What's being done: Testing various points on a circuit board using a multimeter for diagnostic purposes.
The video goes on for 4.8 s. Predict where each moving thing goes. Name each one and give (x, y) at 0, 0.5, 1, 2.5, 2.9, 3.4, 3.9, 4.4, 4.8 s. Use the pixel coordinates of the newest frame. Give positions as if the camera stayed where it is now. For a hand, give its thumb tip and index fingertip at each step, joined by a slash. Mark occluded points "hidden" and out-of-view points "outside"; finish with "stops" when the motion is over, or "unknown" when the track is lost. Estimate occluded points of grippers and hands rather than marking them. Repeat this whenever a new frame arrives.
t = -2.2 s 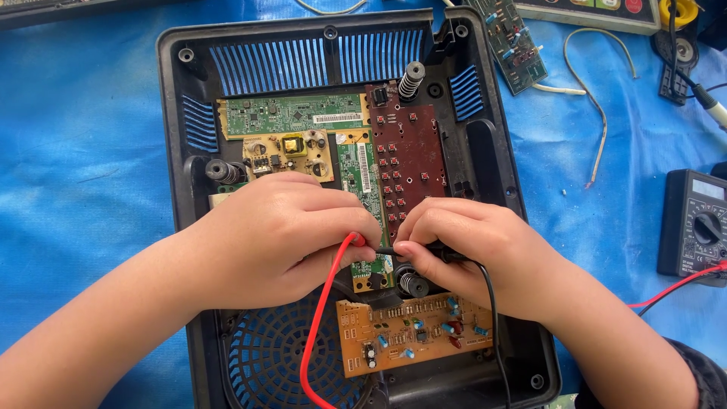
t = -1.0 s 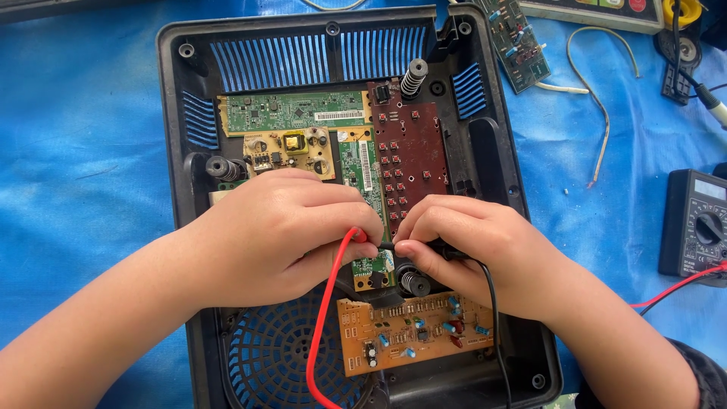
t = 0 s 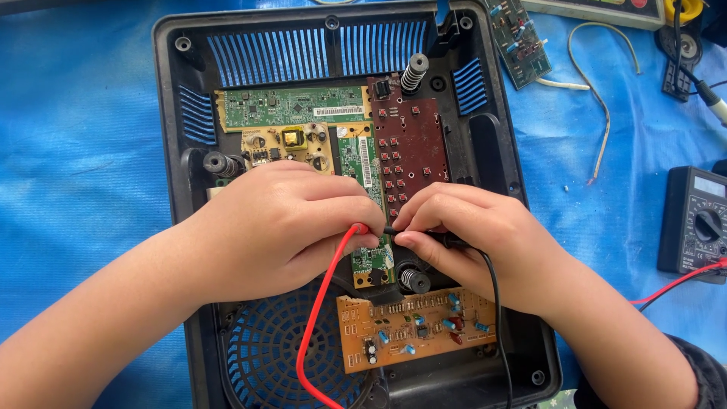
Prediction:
red multimeter probe: (360, 229) (359, 225) (359, 223) (359, 220) (359, 219) (358, 220) (358, 223) (357, 221) (351, 211)
black multimeter probe: (432, 236) (435, 230) (434, 232) (430, 237) (431, 237) (431, 234) (461, 193) (455, 179) (453, 173)
left hand: (373, 237)/(370, 234) (369, 229)/(371, 230) (366, 228)/(369, 232) (367, 222)/(364, 225) (359, 217)/(368, 227) (368, 225)/(367, 226) (369, 228)/(370, 227) (371, 224)/(368, 227) (363, 214)/(367, 218)
right hand: (404, 242)/(418, 241) (412, 236)/(430, 213) (407, 238)/(424, 221) (405, 246)/(418, 234) (406, 246)/(419, 238) (407, 242)/(418, 232) (455, 187)/(495, 168) (450, 178)/(454, 164) (453, 186)/(445, 169)

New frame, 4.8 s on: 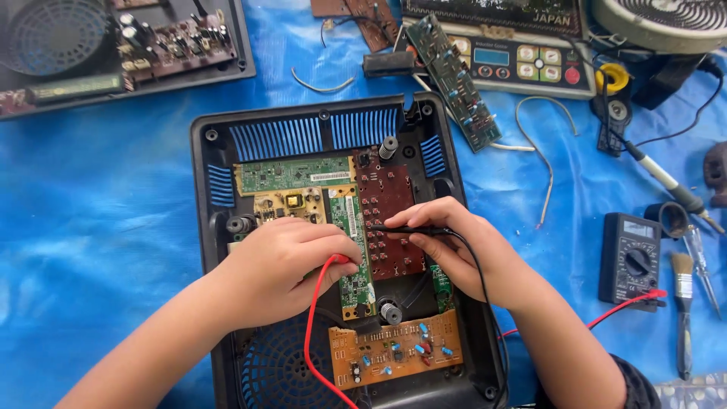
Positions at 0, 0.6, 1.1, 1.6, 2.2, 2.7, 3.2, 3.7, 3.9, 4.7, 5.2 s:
red multimeter probe: (340, 259) (363, 232) (369, 229) (369, 240) (367, 239) (389, 267) (384, 266) (387, 272) (387, 272) (383, 260) (385, 261)
black multimeter probe: (416, 229) (435, 212) (434, 233) (428, 241) (426, 243) (438, 242) (440, 242) (444, 249) (445, 249) (444, 239) (442, 238)
left hand: (348, 262)/(351, 264) (379, 242)/(383, 241) (379, 245)/(387, 241) (377, 255)/(385, 254) (375, 255)/(383, 254) (387, 273)/(414, 272) (387, 273)/(408, 273) (387, 273)/(406, 274) (390, 273)/(407, 274) (389, 270)/(404, 265) (389, 269)/(406, 266)
right hand: (417, 239)/(409, 227) (446, 215)/(443, 208) (432, 236)/(428, 217) (416, 249)/(411, 236) (418, 244)/(417, 236) (429, 235)/(429, 228) (430, 236)/(432, 229) (420, 248)/(423, 246) (422, 249)/(423, 246) (431, 233)/(434, 225) (432, 231)/(433, 219)

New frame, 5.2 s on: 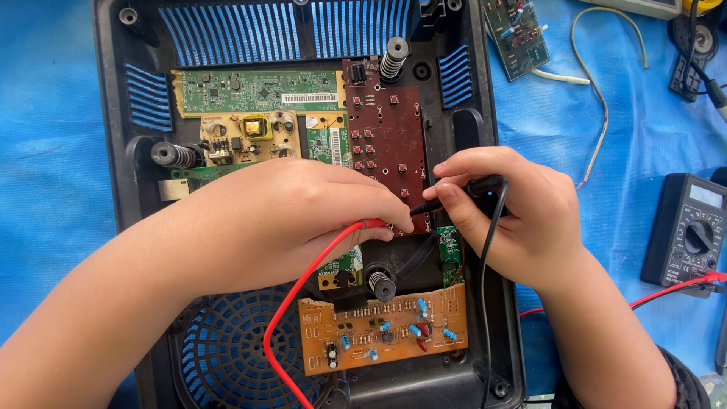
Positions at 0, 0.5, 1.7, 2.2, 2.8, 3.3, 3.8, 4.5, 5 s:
red multimeter probe: (374, 224) (374, 224) (347, 149) (344, 133) (337, 117) (336, 113) (345, 129) (366, 189) (370, 201)
black multimeter probe: (457, 195) (454, 195) (454, 201) (456, 196) (449, 199) (461, 199) (462, 194) (438, 222) (441, 232)
left hand: (379, 236)/(404, 233) (381, 239)/(404, 233) (367, 161)/(372, 157) (357, 148)/(352, 145) (344, 135)/(342, 143) (321, 137)/(343, 135) (357, 144)/(361, 137) (380, 210)/(401, 208) (374, 218)/(397, 218)
right hand: (443, 185)/(447, 168) (440, 188)/(445, 167) (439, 194)/(442, 184) (444, 194)/(441, 179) (435, 207)/(428, 186) (454, 203)/(448, 187) (454, 199)/(451, 185) (421, 226)/(415, 217) (423, 236)/(415, 230)

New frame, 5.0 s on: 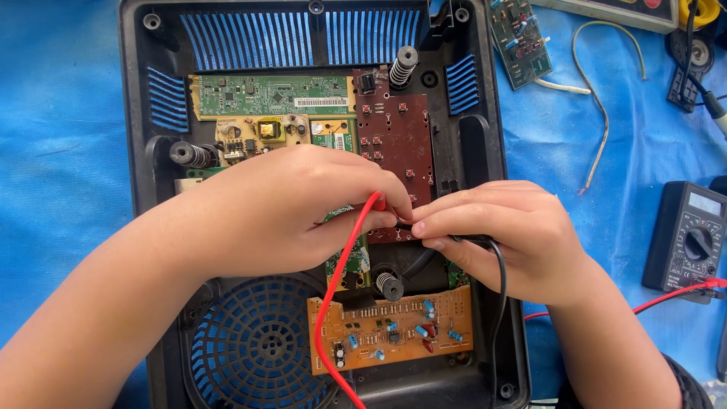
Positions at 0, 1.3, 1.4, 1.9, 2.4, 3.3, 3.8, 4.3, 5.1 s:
red multimeter probe: (379, 203) (378, 232) (377, 236) (376, 237) (373, 235) (369, 231) (366, 232) (362, 226) (363, 224)
left hand: (384, 220)/(405, 221) (361, 228)/(409, 247) (360, 233)/(403, 252) (358, 235)/(400, 256) (358, 232)/(397, 252) (360, 230)/(395, 249) (353, 231)/(388, 251) (352, 226)/(387, 246) (354, 222)/(389, 240)
right hand: (429, 239)/(422, 233) (431, 243)/(414, 242) stops

